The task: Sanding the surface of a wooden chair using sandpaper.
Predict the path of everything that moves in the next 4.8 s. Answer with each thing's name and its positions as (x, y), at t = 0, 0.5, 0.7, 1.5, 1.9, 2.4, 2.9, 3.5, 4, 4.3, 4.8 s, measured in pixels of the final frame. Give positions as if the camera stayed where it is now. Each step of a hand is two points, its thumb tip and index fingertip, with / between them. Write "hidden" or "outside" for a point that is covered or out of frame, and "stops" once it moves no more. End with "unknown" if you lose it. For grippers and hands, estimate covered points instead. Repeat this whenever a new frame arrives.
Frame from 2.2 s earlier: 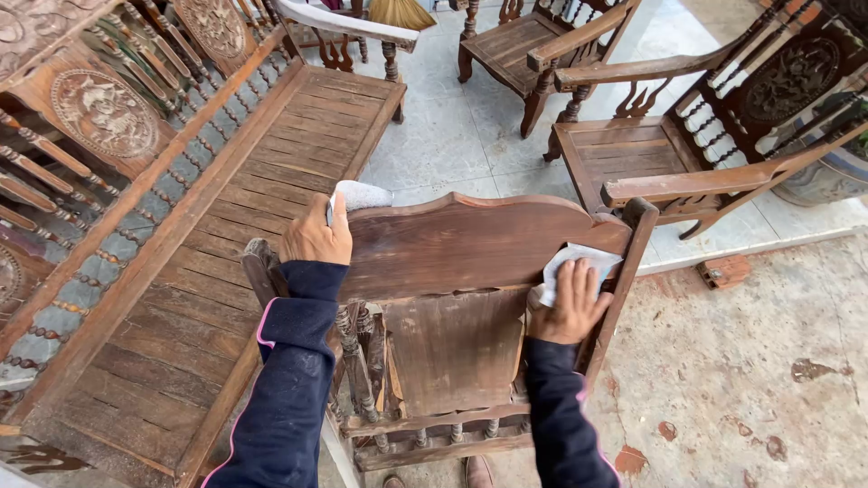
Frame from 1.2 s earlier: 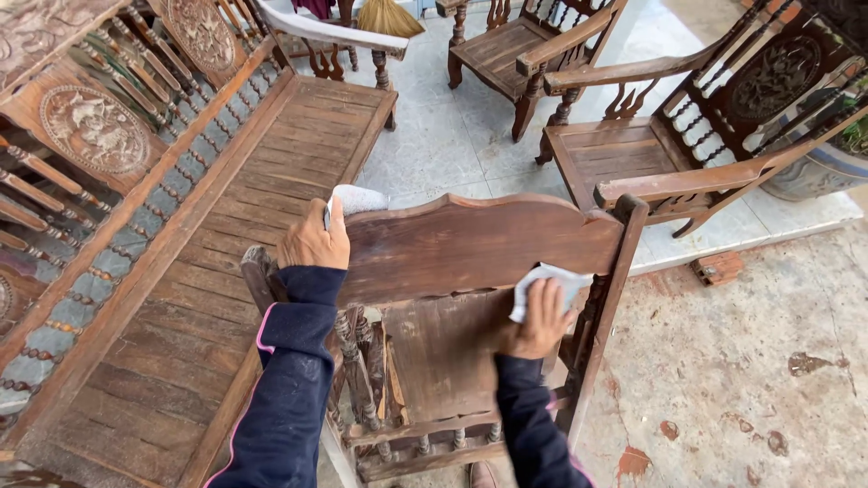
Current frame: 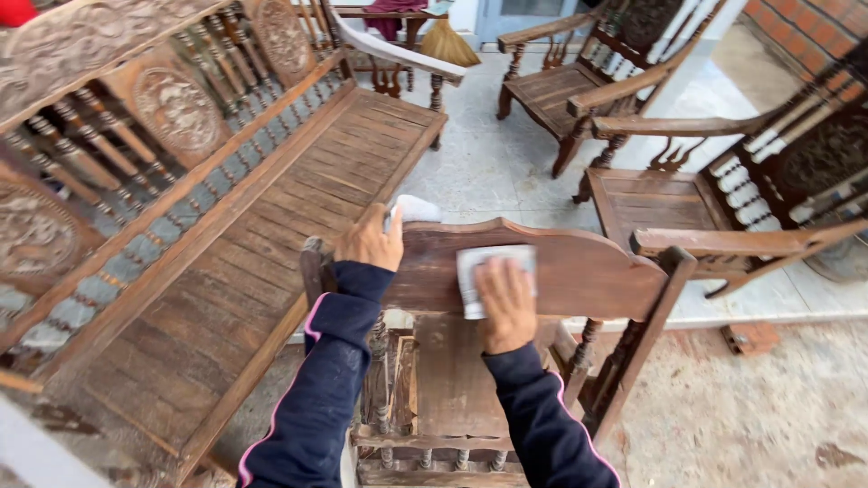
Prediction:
dark wooden armchair: (475, 346) (469, 332) (433, 347) (466, 352) (460, 337) (463, 350) (497, 344) (481, 391) outside outside outside
folded sandpaper sheet: (412, 210) (375, 240) (483, 294) (357, 261) (356, 270) (415, 263) (385, 242) (368, 372) outside outside outside
folded sandpaper sheet: (495, 277) (569, 236) (565, 235) (583, 247) (589, 239) (572, 241) (630, 242) (693, 395) outside outside outside
left hand: (400, 209)/(384, 219) (368, 238)/(356, 214) (487, 316)/(489, 287) (397, 272)/(365, 250) (378, 283)/(352, 260) (428, 291)/(417, 266) (378, 250)/(365, 224) (360, 401)/(347, 366) outside outside outside
right hand: (516, 298)/(512, 263) (583, 240)/(590, 213) (582, 251)/(585, 227) (597, 252)/(599, 241) (605, 252)/(603, 240) (584, 239)/(585, 227) (662, 263)/(659, 264) (735, 424)/(719, 396) outside outside outside

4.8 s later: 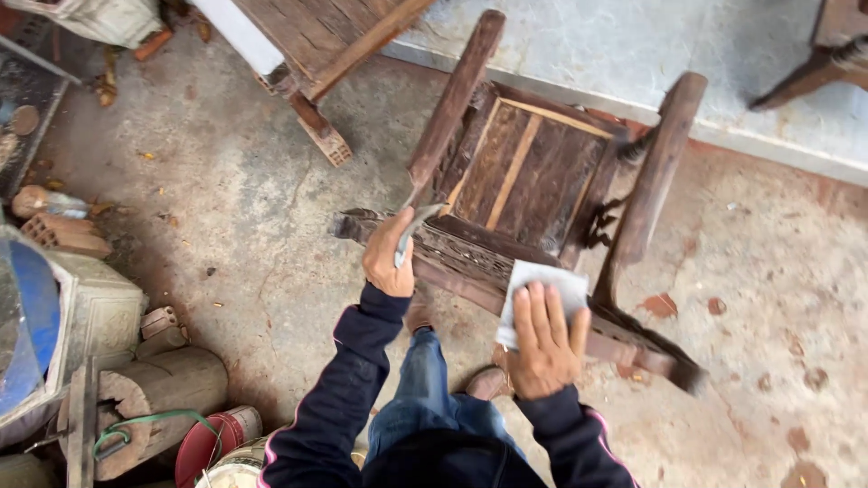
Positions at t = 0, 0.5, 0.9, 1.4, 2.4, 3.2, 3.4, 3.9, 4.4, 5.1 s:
dark wooden armchair: (522, 230) (496, 213) (506, 219) stops
folded sandpaper sheet: (411, 228) (431, 222) (201, 57) (256, 3) (426, 14) outside outside (476, 14) outside (454, 31)
folded sandpaper sheet: (542, 300) (543, 308) (509, 235) (442, 170) (421, 94) (436, 55) (441, 51) (417, 90) (417, 93) (420, 83)
left hand: (407, 237)/(407, 215) (411, 229)/(416, 203) (182, 59)/(202, 54) (238, 1)/(262, 9) (416, 23)/outside (472, 19)/outside (471, 17)/outside (470, 28)/(485, 19) (475, 19)/outside (449, 51)/(465, 28)
right hand: (515, 333)/(524, 291) (528, 334)/(525, 296) (484, 259)/(499, 225) (419, 189)/(432, 156) (404, 103)/(412, 81) (418, 63)/(437, 45) (421, 57)/(441, 39) (400, 94)/(414, 82) (399, 99)/(415, 81) (405, 87)/(419, 72)

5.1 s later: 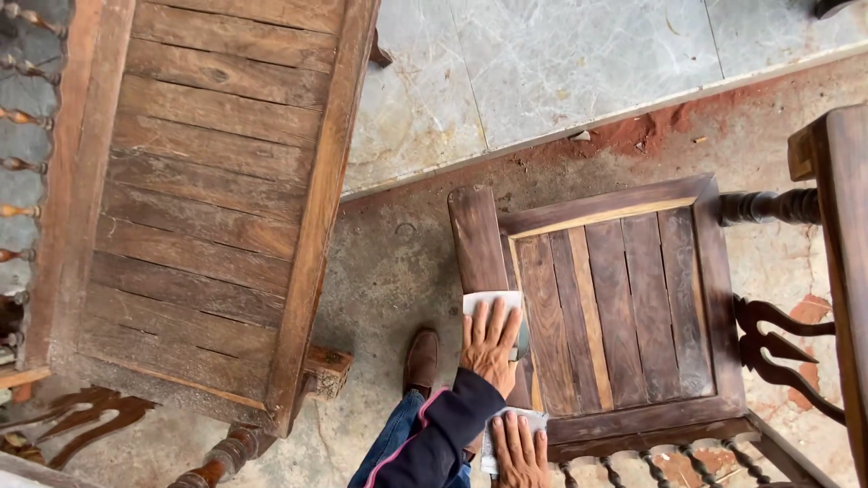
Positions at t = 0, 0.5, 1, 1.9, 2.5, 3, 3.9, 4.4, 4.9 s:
folded sandpaper sheet: (495, 316) (482, 305) (469, 274) (471, 177) (477, 184) (475, 183) (477, 183) (489, 193) (487, 195)
folded sandpaper sheet: (514, 434) (513, 438) (510, 437) (511, 433) (506, 417) (516, 405) (500, 404) (507, 364) (496, 312)
left hand: (515, 355)/(516, 311) (510, 337)/(501, 294) (506, 311)/(488, 266) (495, 224)/(498, 175) (493, 228)/(501, 178) (492, 224)/(501, 177) (495, 220)/(503, 177) (498, 239)/(514, 196) (505, 239)/(516, 199)
right hand: (496, 453)/(499, 420) (498, 452)/(499, 421) (495, 454)/(497, 423) (491, 452)/(495, 408) (487, 437)/(494, 396) (501, 431)/(511, 388) (490, 429)/(487, 388) (488, 390)/(500, 349) (479, 341)/(495, 299)

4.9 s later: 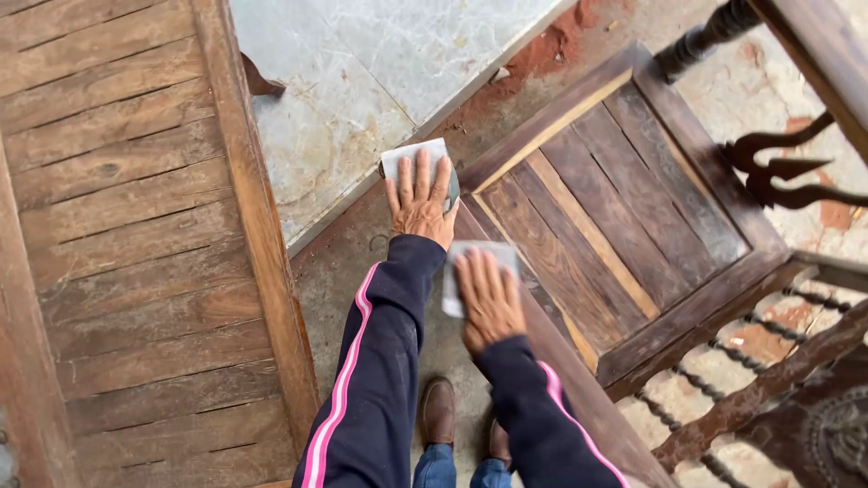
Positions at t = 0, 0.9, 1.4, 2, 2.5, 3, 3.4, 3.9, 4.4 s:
folded sandpaper sheet: (479, 274) (526, 334) (595, 421) (603, 422) (576, 418) (534, 371) (517, 317) (502, 281) (488, 264)
right hand: (477, 309)/(471, 261) (513, 371)/(515, 316) (569, 447)/(584, 403) (571, 437)/(590, 403) (559, 448)/(554, 400) (529, 402)/(514, 355) (507, 356)/(504, 305) (489, 327)/(490, 269) (475, 304)/(475, 249)

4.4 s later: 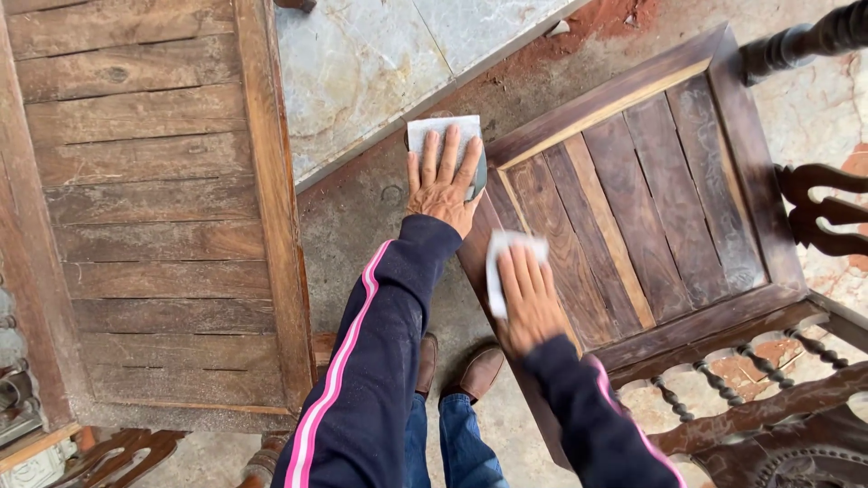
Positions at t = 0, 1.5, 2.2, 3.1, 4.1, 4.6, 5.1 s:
folded sandpaper sheet: (446, 149) (449, 149) (556, 318) (557, 367) (596, 425) (566, 422) (567, 403)
folded sandpaper sheet: (515, 267) (532, 309) outside outside outside stops
left hand: (479, 195)/(476, 141) (482, 193)/(479, 144) (559, 351)/(582, 327) (577, 409)/(588, 377) (599, 452)/(617, 434) (577, 448)/(595, 429) (584, 433)/(588, 402)
right hand: (495, 305)/(505, 249) (505, 350)/(521, 294) outside/(615, 480) outside outside stops

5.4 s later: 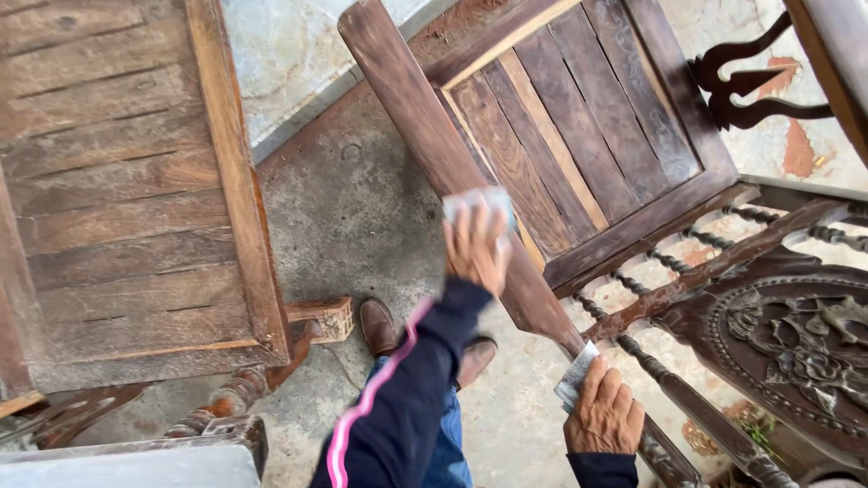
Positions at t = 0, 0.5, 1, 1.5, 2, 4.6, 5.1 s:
folded sandpaper sheet: (479, 214) (449, 148) (457, 149) (455, 150) (458, 148) (644, 381) (617, 359)
folded sandpaper sheet: (579, 375) (549, 301) (551, 292) (561, 306) (570, 325) outside (674, 465)
left hand: (505, 243)/(503, 212) (483, 184)/(478, 140) (484, 184)/(480, 140) (485, 185)/(480, 141) (487, 183)/(484, 141) (657, 423)/(665, 395) (612, 381)/(626, 359)
right hand: (592, 393)/(606, 359) (540, 327)/(555, 288) (541, 312)/(548, 273) (552, 325)/(563, 286) (557, 349)/(574, 311) outside outside/(665, 437)

